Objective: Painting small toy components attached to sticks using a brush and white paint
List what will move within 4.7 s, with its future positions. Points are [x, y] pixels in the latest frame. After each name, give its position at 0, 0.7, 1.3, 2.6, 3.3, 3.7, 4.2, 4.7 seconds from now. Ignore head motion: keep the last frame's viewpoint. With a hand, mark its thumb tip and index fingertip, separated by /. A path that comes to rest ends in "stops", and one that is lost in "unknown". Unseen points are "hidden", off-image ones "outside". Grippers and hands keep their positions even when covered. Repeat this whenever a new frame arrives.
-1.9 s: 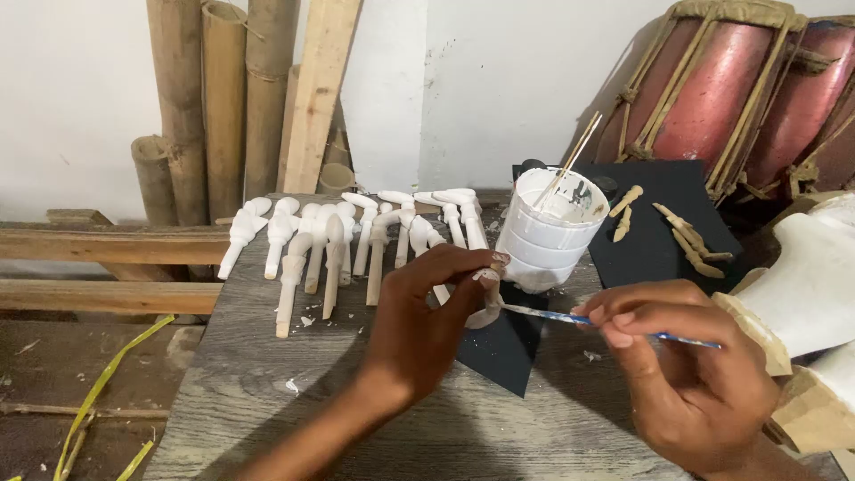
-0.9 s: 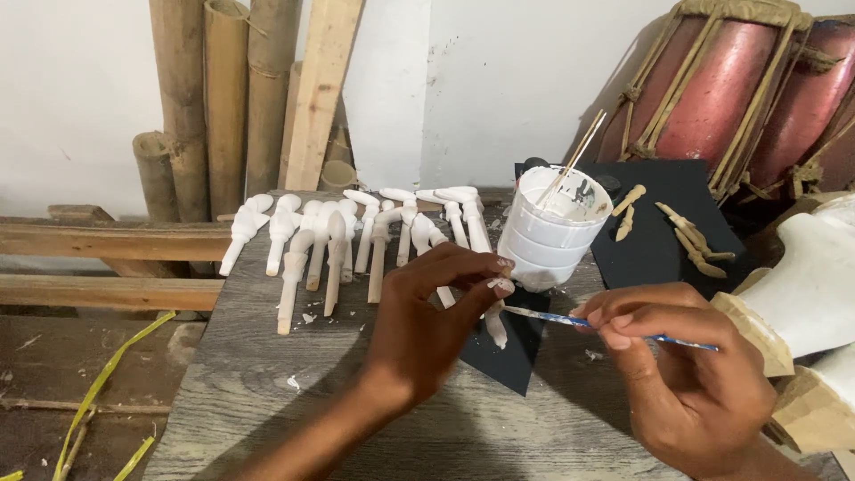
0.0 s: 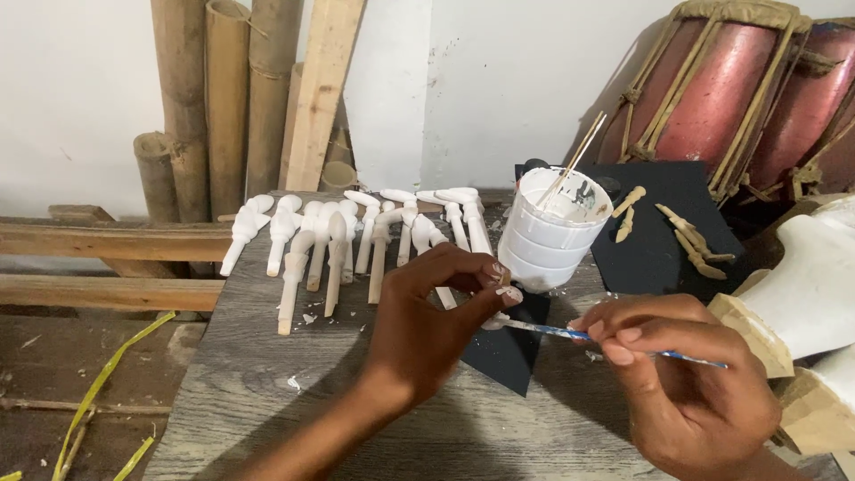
blue-handled paintbrush: [574, 334] [571, 331] [573, 328] [558, 351] [558, 344] [557, 358] [554, 352] [563, 343]
small carved wooden puppet arm: [494, 317] [493, 315] [493, 314] [484, 304] [481, 301] stops
left hand: [516, 293]/[503, 277] [512, 292]/[504, 270] [510, 292]/[501, 271] [493, 276]/[478, 262] [487, 270]/[477, 259] [484, 268]/[480, 253] [471, 262]/[487, 251] [469, 261]/[486, 252]
right hand: [614, 345]/[634, 338] [613, 343]/[623, 336] [615, 340]/[622, 330] [605, 387]/[597, 383] [603, 386]/[603, 386] [594, 385]/[594, 392] [597, 378]/[594, 373] [613, 377]/[612, 371]

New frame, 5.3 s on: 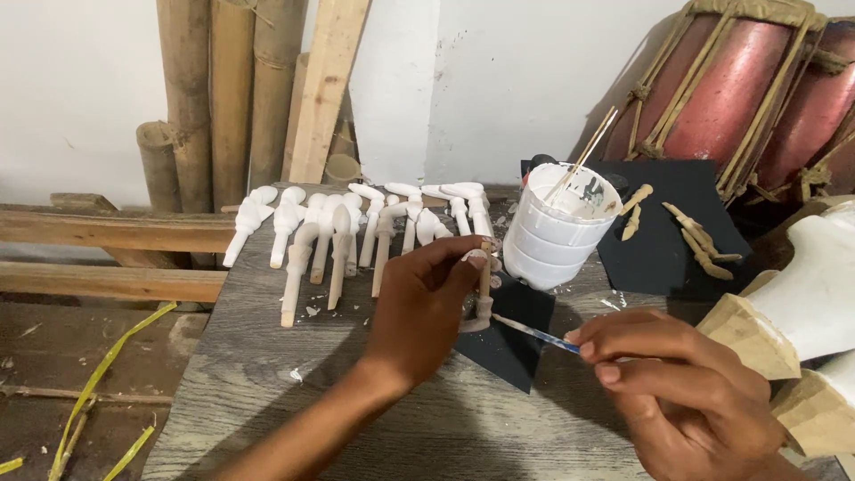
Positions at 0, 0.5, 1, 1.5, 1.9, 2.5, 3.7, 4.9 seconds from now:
blue-handled paintbrush: [570, 347] [564, 356] [563, 349] [570, 323] [566, 342] [559, 339] [552, 354] [551, 334]
small carved wooden puppet arm: [484, 294] [484, 294] [487, 292] [486, 292] [487, 293] [486, 296] [483, 305] [480, 325]
left hand: [478, 257]/[495, 247] [475, 258]/[491, 245] [475, 260]/[487, 244] [479, 257]/[484, 246] [481, 258]/[486, 246] [486, 266]/[493, 246] [494, 271]/[502, 250] [508, 285]/[515, 266]
right hand: [615, 373]/[612, 372] [612, 378]/[608, 382] [621, 370]/[608, 369] [621, 345]/[615, 338] [613, 349]/[611, 342] [611, 351]/[602, 349] [612, 361]/[599, 361] [594, 347]/[590, 349]

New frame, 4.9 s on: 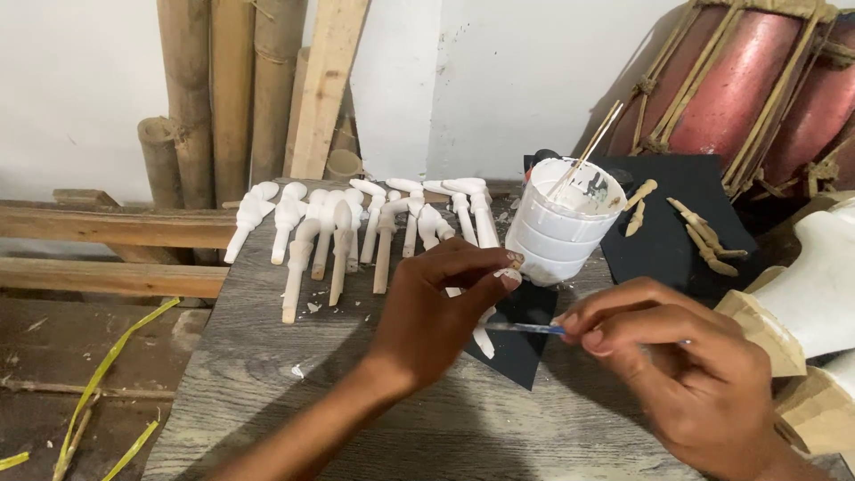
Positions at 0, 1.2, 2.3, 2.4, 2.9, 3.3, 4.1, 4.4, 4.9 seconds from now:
blue-handled paintbrush: [554, 330] [583, 312] [619, 293] [631, 295] [660, 292] [658, 291] [619, 324] [599, 332] [595, 327]
small carved wooden puppet arm: [482, 321] [482, 261] [479, 250] [483, 254] [490, 252] [492, 254] [498, 272] [496, 282] [496, 286]
left hand: [511, 280]/[518, 262] [473, 241]/[455, 233] [469, 240]/[448, 229] [472, 244]/[446, 227] [481, 246]/[460, 236] [476, 239]/[458, 230] [489, 247]/[467, 244] [491, 258]/[475, 247] [492, 255]/[478, 245]
right hand: [598, 343]/[594, 345] [640, 365]/[625, 345] [646, 316]/[647, 318] [661, 316]/[659, 319] [695, 311]/[692, 319] [696, 316]/[695, 318] [659, 365]/[655, 347] [632, 357]/[634, 355] [625, 363]/[626, 349]

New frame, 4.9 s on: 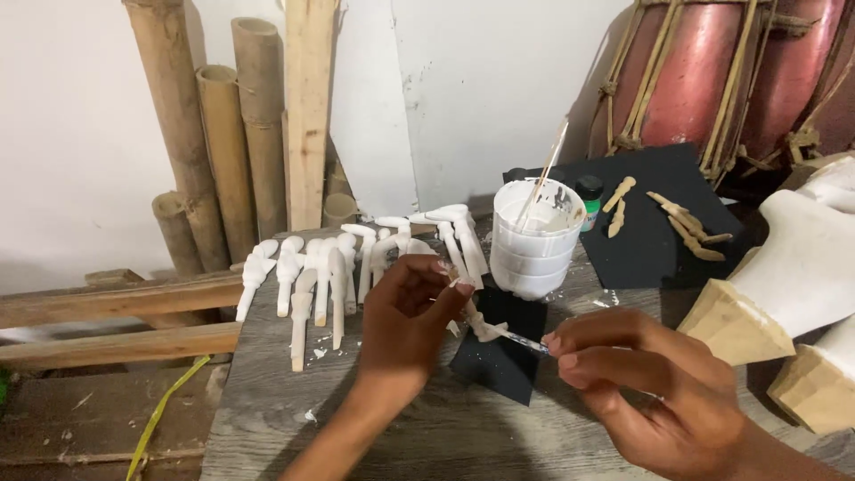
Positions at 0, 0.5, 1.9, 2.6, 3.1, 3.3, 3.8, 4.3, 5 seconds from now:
blue-handled paintbrush: [544, 349] [538, 351] [515, 397] [516, 394] [514, 387] [523, 376] [516, 384] [518, 389] [525, 375]
small carved wooden puppet arm: [473, 314] [469, 315] [461, 323] [463, 324] [461, 324] [461, 324] [465, 330] [460, 321] [462, 319]
left hand: [466, 285]/[451, 278] [464, 285]/[449, 279] [469, 289]/[458, 274] [473, 290]/[469, 272] [471, 289]/[469, 273] [471, 289]/[468, 273] [470, 293]/[476, 273] [458, 285]/[478, 279] [452, 284]/[471, 269]
right hand: [574, 378]/[572, 366] [594, 398]/[571, 372] [536, 478]/[518, 435] outside/[516, 439] [543, 462]/[524, 436] [558, 442]/[531, 424] [553, 427]/[528, 426] [549, 431]/[532, 424] [556, 414]/[542, 403]

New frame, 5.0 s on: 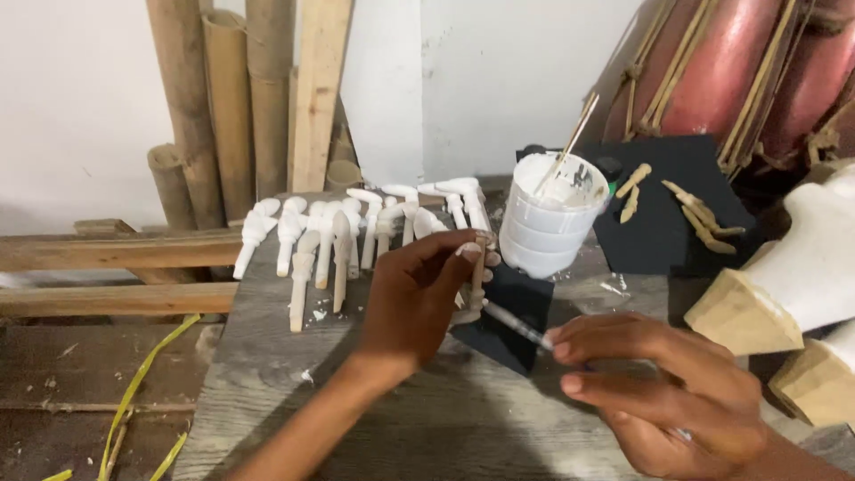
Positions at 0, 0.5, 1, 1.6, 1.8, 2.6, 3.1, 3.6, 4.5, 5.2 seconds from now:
blue-handled paintbrush: [548, 345] [550, 346] [539, 350] [546, 343] [526, 360] [532, 363] [538, 344] [537, 332] [535, 357] [533, 342]
left hand: [469, 251]/[488, 238] [469, 253]/[484, 242] [473, 255]/[486, 242] [469, 254]/[482, 238] [469, 252]/[482, 236] [475, 253]/[482, 234] [481, 258]/[486, 241] [485, 263]/[492, 241] stops
right hand: [578, 385]/[563, 374] [582, 386]/[573, 378] [580, 395]/[561, 386] [569, 384]/[557, 373] [550, 404]/[545, 399] [576, 396]/[557, 381] [602, 375]/[566, 362] [594, 362]/[565, 356] [582, 377]/[563, 372] [584, 368]/[558, 369]

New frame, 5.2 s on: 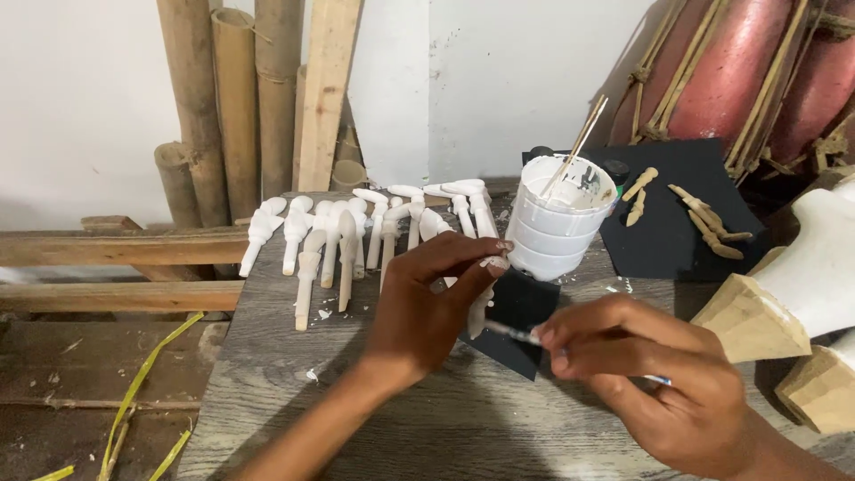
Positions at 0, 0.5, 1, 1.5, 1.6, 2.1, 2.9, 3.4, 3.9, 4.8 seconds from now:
blue-handled paintbrush: [538, 341] [536, 343] [536, 345] [534, 363] [538, 361] [558, 340] [656, 188] [579, 178] [608, 161] [677, 184]
small carved wooden puppet arm: [480, 305] [477, 314] [477, 319] [479, 319] [478, 315] [478, 304] [486, 296] [492, 295] stops
left hand: [495, 266]/[507, 244] [504, 272]/[510, 253] [512, 282]/[516, 259] [511, 282]/[513, 264] [507, 277]/[505, 257] [496, 264]/[493, 250] [490, 256]/[491, 250] [491, 260]/[503, 247] [492, 264]/[502, 248] [492, 255]/[498, 250]
right hand: [590, 367]/[564, 368] [577, 369]/[564, 371] [583, 372]/[565, 369] [577, 392]/[557, 385] [578, 394]/[558, 389] [586, 391]/[566, 379] [635, 198]/[651, 169] [579, 179]/[572, 176] [615, 150]/[605, 120] [747, 156]/[710, 170]

